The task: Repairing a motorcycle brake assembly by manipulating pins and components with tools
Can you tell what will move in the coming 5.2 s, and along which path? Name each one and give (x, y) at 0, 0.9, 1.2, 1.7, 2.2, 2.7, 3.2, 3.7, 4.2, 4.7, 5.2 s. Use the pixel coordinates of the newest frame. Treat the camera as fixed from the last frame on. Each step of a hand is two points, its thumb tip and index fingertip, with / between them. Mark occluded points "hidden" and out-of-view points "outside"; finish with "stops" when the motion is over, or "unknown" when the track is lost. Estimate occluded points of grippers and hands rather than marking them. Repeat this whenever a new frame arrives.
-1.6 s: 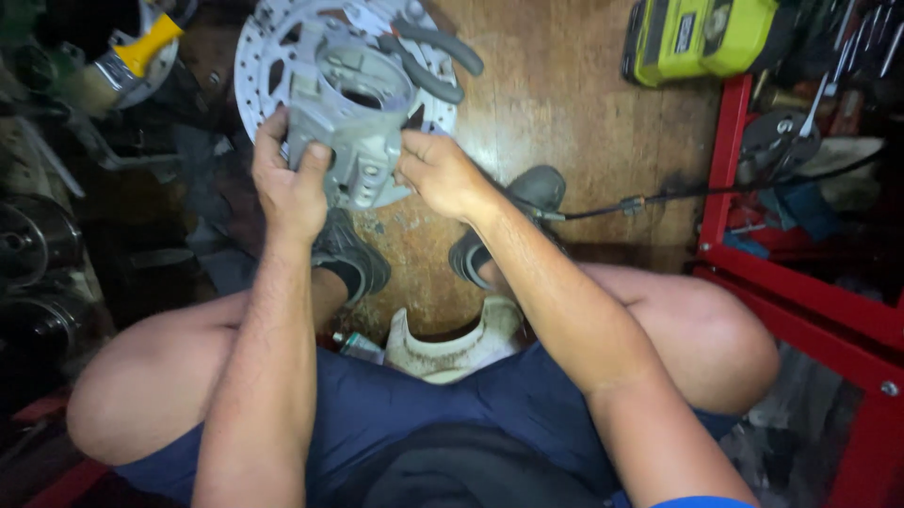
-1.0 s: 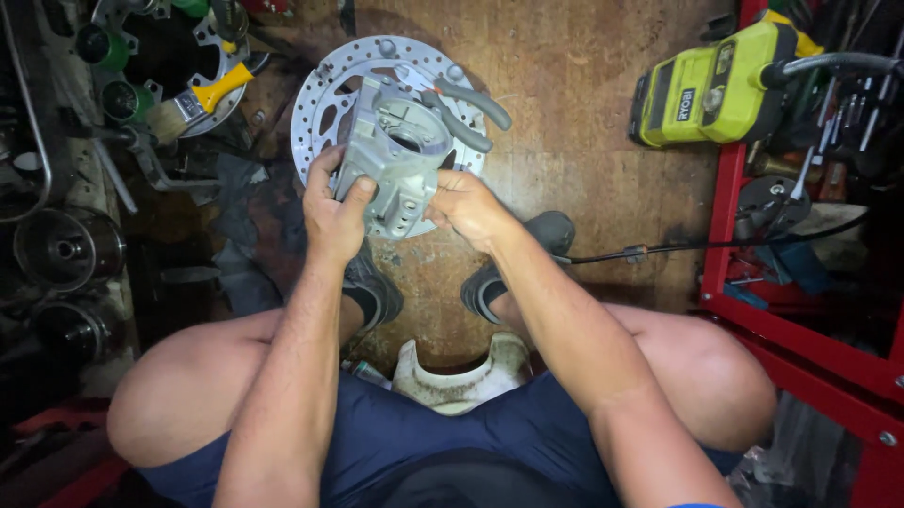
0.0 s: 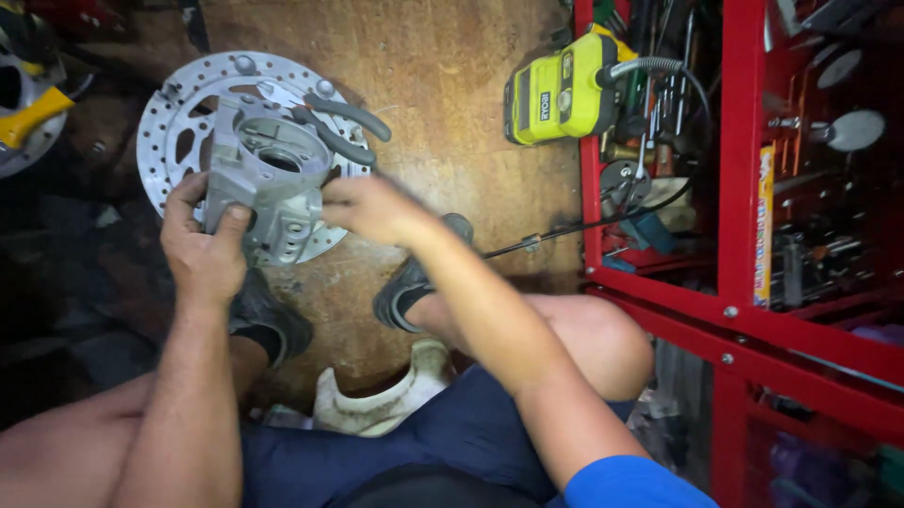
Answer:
grey aluminium cylinder head: (268, 176) (273, 169) (275, 174) (282, 172) (286, 169) (289, 165) (293, 163) (289, 174) stops
rotary tool flex-shaft handpiece: (433, 242) (417, 231) (417, 231) (460, 237) (455, 255) (452, 260) (448, 265) (448, 262) (455, 265) (426, 243) (409, 250)
short dark rubber hose: hidden (351, 215) (351, 215) (351, 215) (351, 215) (363, 226) (356, 227) (362, 222) (379, 227) hidden hidden
left hand: (243, 205)/(207, 179) (239, 189)/(206, 162) (242, 194)/(209, 166) (250, 199)/(212, 169) (250, 202)/(209, 173) (254, 203)/(213, 176) (249, 201)/(213, 171) (251, 235)/(235, 236) (452, 244)/(449, 237) (421, 237)/(434, 242) (402, 226)/(417, 230)
right hand: (316, 214)/(315, 202) (559, 58)/(600, 14) (432, 214)/(424, 174) (449, 251)/(450, 243) (446, 266)/(453, 257) (448, 270)/(460, 264) (436, 274)/(446, 263) (437, 269)/(451, 259) (445, 263)/(454, 247) (427, 284)/(434, 250) (514, 176)/(521, 155)

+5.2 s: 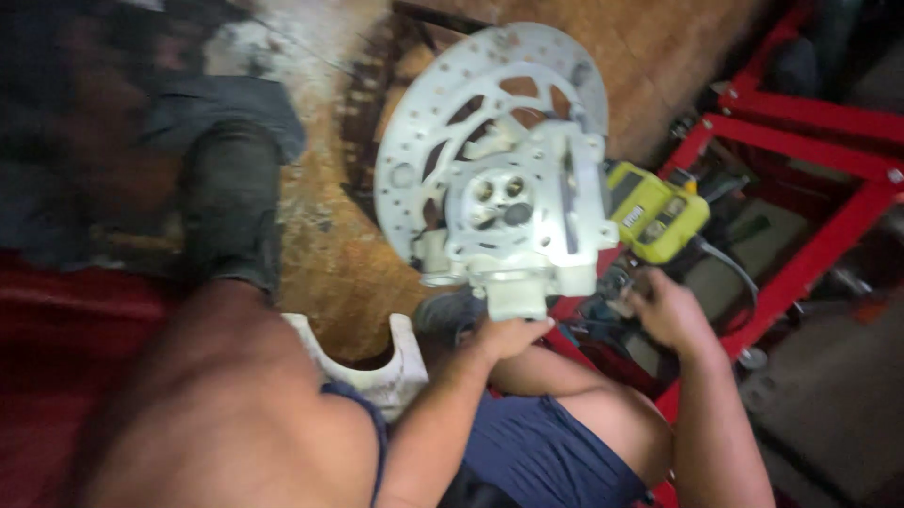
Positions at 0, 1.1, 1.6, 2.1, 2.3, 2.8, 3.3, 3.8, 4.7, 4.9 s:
left hand: (564, 313)/(534, 292) (517, 281)/(488, 256) (415, 290)/(403, 270) (400, 288)/(391, 271) (398, 288)/(390, 271) (498, 289)/(481, 273) (550, 298)/(529, 283) (543, 328)/(533, 321) (538, 326)/(534, 312) (540, 327)/(536, 313)
right hand: (627, 296)/(633, 278) (653, 228)/(661, 219) (653, 226)/(660, 216) (653, 225)/(660, 216) (652, 227)/(659, 216) (649, 229)/(662, 220) (648, 233)/(660, 220) (540, 309)/(525, 294) (670, 204)/(688, 201) (659, 209)/(688, 201)

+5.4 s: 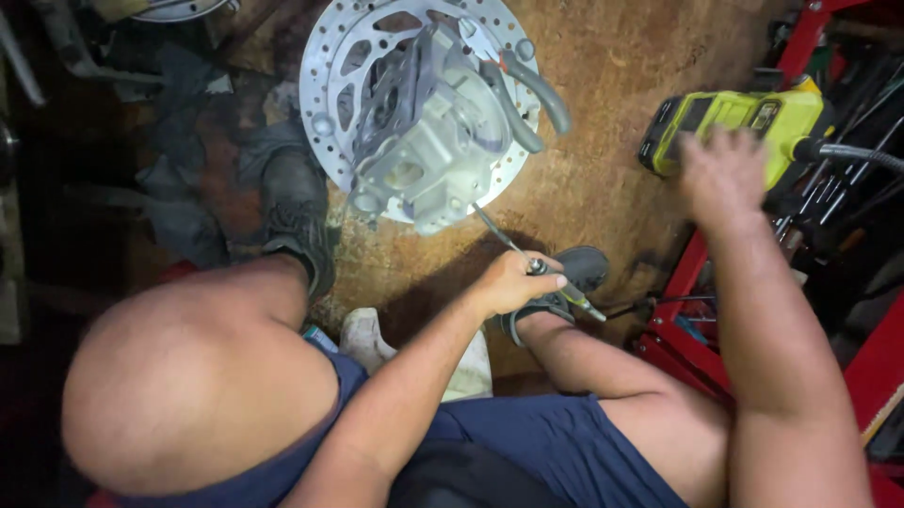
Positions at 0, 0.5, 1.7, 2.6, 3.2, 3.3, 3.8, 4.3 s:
rotary tool flex-shaft handpiece: (559, 284) (511, 262) hidden (532, 263) (516, 283) (514, 286) (503, 299) (503, 299)
short dark rubber hose: (487, 222) (488, 205) (505, 163) (482, 179) (475, 160) (474, 165) (468, 195) hidden
left hand: (561, 282)/(560, 270) (530, 264)/(516, 240) (525, 172)/(517, 188) (505, 193)/(514, 203) (487, 171)/(503, 184) (498, 179)/(511, 194) (481, 202)/(492, 205) (504, 196)/(510, 200)
right hand: (680, 181)/(686, 136) (509, 239)/(505, 227) (522, 212)/(518, 186) (518, 245)/(517, 235) (547, 255)/(542, 243) (532, 248)/(529, 236) (476, 215)/(473, 195) (484, 192)/(501, 189)

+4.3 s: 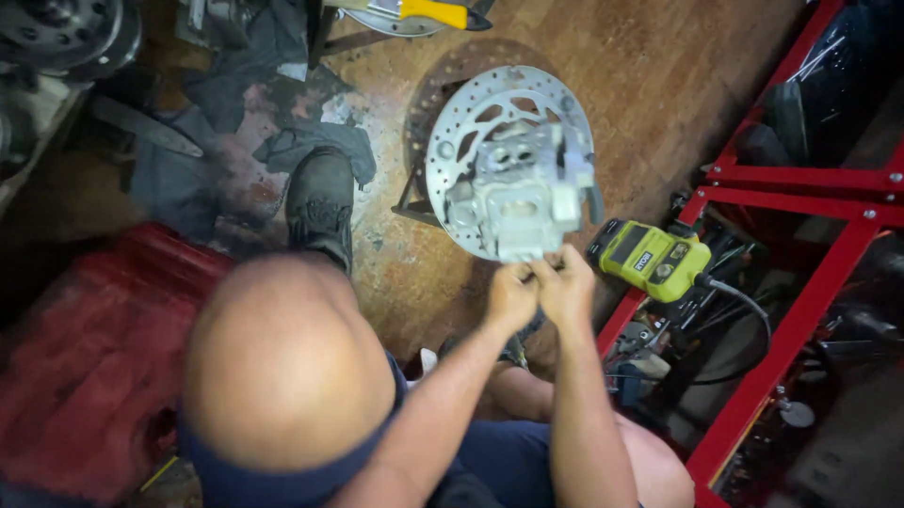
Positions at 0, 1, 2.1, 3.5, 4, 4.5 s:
grey aluminium cylinder head: (523, 190) (523, 190) (523, 190) (523, 190) (549, 198) (547, 194)
left hand: (551, 268)/(551, 272) (533, 279)/(517, 280) (510, 267)/(505, 255) (517, 290)/(512, 280) (552, 273)/(550, 193) (556, 291)/(567, 179)
right hand: (531, 260)/(545, 261) (535, 268)/(540, 257) (540, 277)/(549, 287) (532, 253)/(523, 254) (538, 249)/(531, 232) (509, 226)/(506, 227)

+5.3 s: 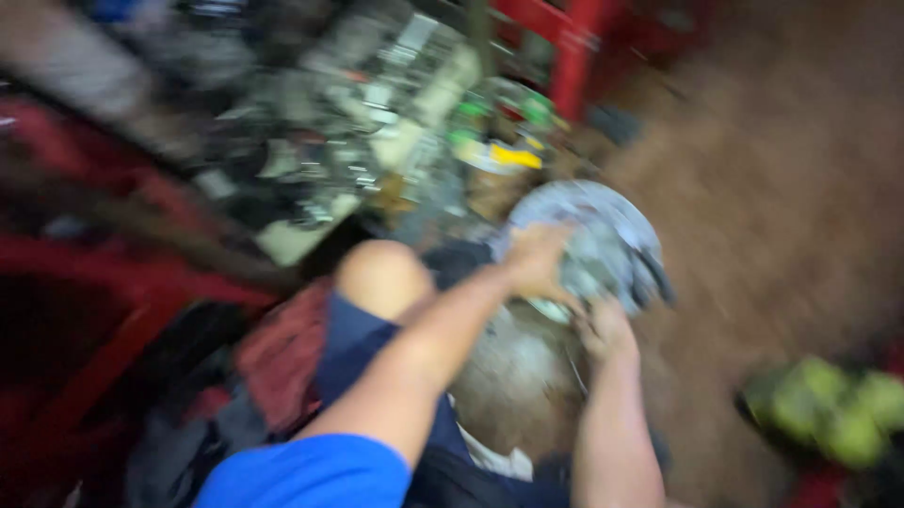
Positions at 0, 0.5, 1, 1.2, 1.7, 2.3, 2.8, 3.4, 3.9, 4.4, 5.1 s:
grey aluminium cylinder head: (593, 265) (592, 258) (579, 251) stops
rotary tool flex-shaft handpiece: hidden hidden hidden hidden hidden (594, 404) (605, 445) (684, 388) (697, 381) (697, 391) (685, 395)
short dark rubber hose: hidden (578, 337) (657, 293) (562, 245) hidden hidden (617, 335) (623, 311) (623, 322) (611, 329) (591, 337)
left hand: (580, 311)/(578, 228) (578, 306)/(578, 222) (536, 272)/(549, 204) (64, 94)/(107, 103) outside (544, 272)/(557, 264) (608, 331)/(626, 338) (628, 311)/(632, 317) (630, 321)/(624, 330) (616, 330)/(594, 324) (594, 339)/(579, 334)
right hand: (567, 312)/(576, 302) (612, 302)/(603, 317) (695, 281)/(708, 281) (553, 227)/(551, 220) outside (566, 386)/(589, 380) (560, 419)/(569, 415) (632, 378)/(629, 367) (634, 378)/(624, 360) (624, 378)/(616, 381) (608, 382)/(601, 379)

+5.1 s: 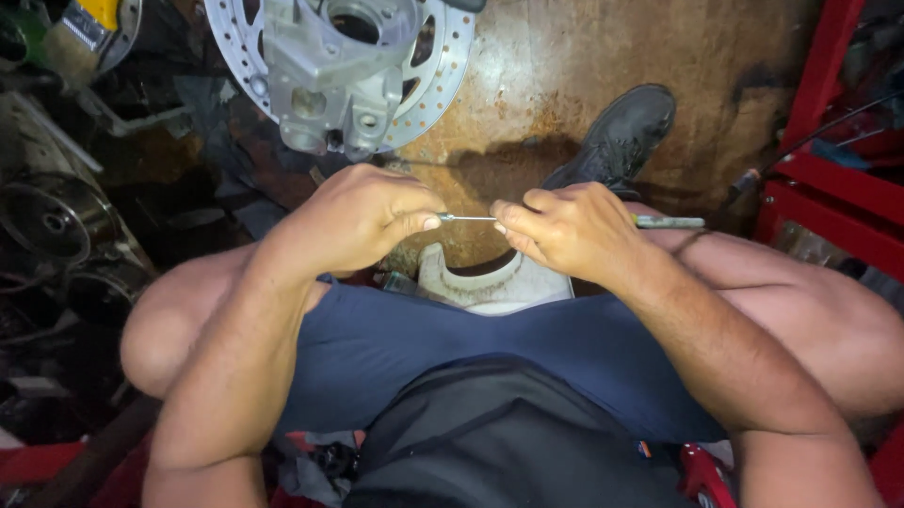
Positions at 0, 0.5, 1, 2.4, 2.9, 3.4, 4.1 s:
grey aluminium cylinder head: (336, 63) (336, 63) (336, 63) (355, 48) (363, 41) (346, 48) (346, 50)
rotary tool flex-shaft handpiece: (586, 220) (584, 217) (578, 160) (546, 159) (531, 159) (528, 157) (514, 165)
short dark rubber hose: (438, 217) (441, 192) (432, 126) hidden hidden hidden hidden
left hand: (441, 220)/(422, 230) (442, 199)/(445, 198) (269, 61)/(236, 7) (300, 77)/(263, 38) (324, 71)/(271, 40) (309, 76)/(264, 35) (303, 79)/(268, 33)
right hand: (508, 226)/(502, 220) (499, 220)/(506, 210) (485, 139)/(482, 143) (405, 121)/(387, 108) (433, 116)/(431, 97) (449, 100)/(442, 87) (422, 97)/(419, 109)

